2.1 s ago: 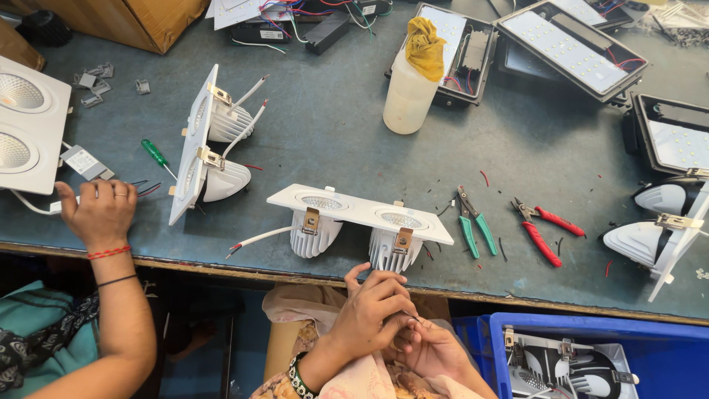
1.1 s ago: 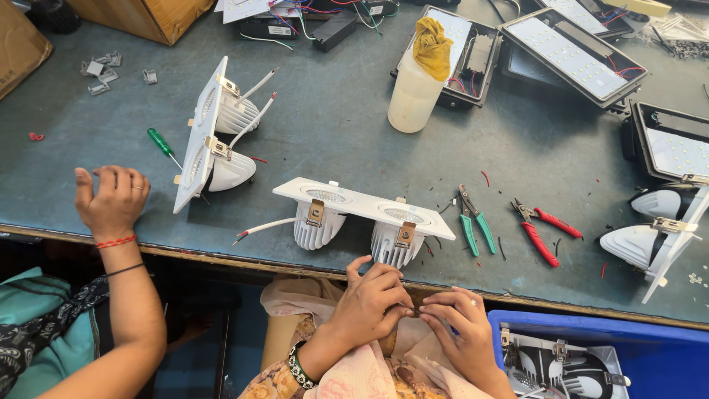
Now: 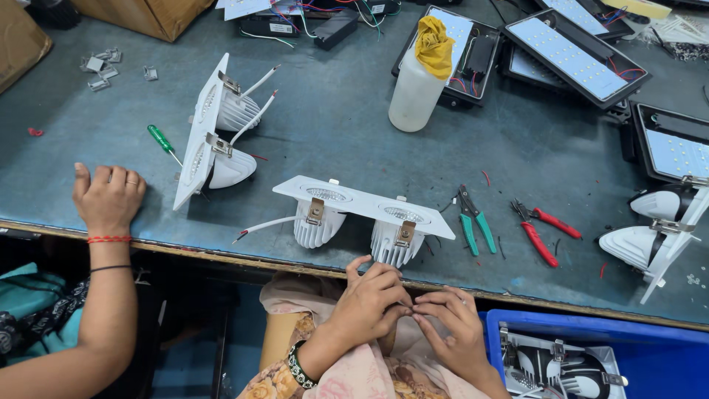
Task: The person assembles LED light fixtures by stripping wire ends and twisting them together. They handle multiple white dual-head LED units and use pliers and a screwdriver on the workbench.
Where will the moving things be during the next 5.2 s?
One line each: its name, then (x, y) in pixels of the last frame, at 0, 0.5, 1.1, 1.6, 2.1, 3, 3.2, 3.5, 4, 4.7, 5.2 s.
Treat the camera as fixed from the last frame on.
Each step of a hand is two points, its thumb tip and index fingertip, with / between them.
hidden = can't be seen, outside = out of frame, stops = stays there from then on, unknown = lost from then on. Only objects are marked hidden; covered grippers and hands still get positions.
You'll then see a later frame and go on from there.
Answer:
right hand: (417, 317)/(419, 308) (419, 315)/(422, 309) (420, 314)/(424, 310) (422, 311)/(425, 308) (421, 311)/(414, 317) (418, 315)/(420, 308) (420, 312)/(422, 307) (420, 311)/(423, 306) (420, 306)/(425, 303) (423, 320)/(418, 323) (419, 315)/(424, 299)

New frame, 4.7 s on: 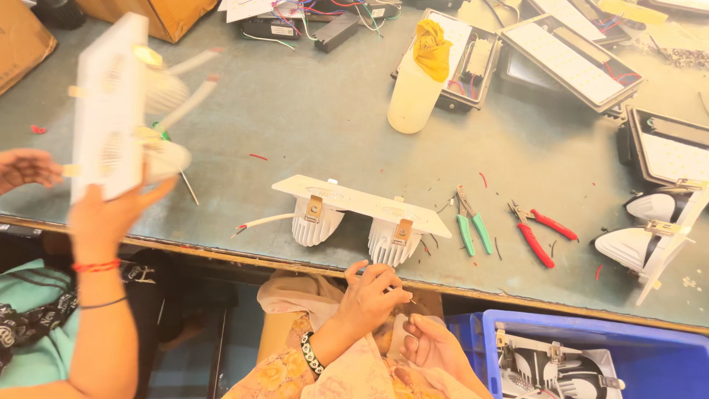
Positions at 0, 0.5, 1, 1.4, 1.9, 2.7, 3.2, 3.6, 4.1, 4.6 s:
right hand: (422, 321)/(416, 324) (418, 315)/(423, 299) (415, 312)/(416, 300) (416, 309)/(416, 302) (415, 308)/(414, 310) (423, 326)/(428, 317) (415, 312)/(414, 303) (421, 308)/(418, 303) (419, 306)/(421, 303) (418, 307)/(413, 310)

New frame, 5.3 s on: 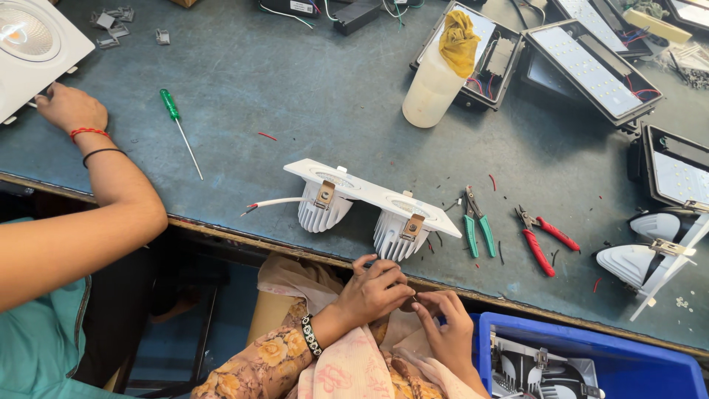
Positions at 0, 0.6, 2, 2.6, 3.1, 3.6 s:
right hand: (416, 307)/(422, 297) (419, 303)/(420, 297) (430, 315)/(439, 301) (420, 303)/(422, 301) (417, 298)/(421, 297) (413, 301)/(407, 304)

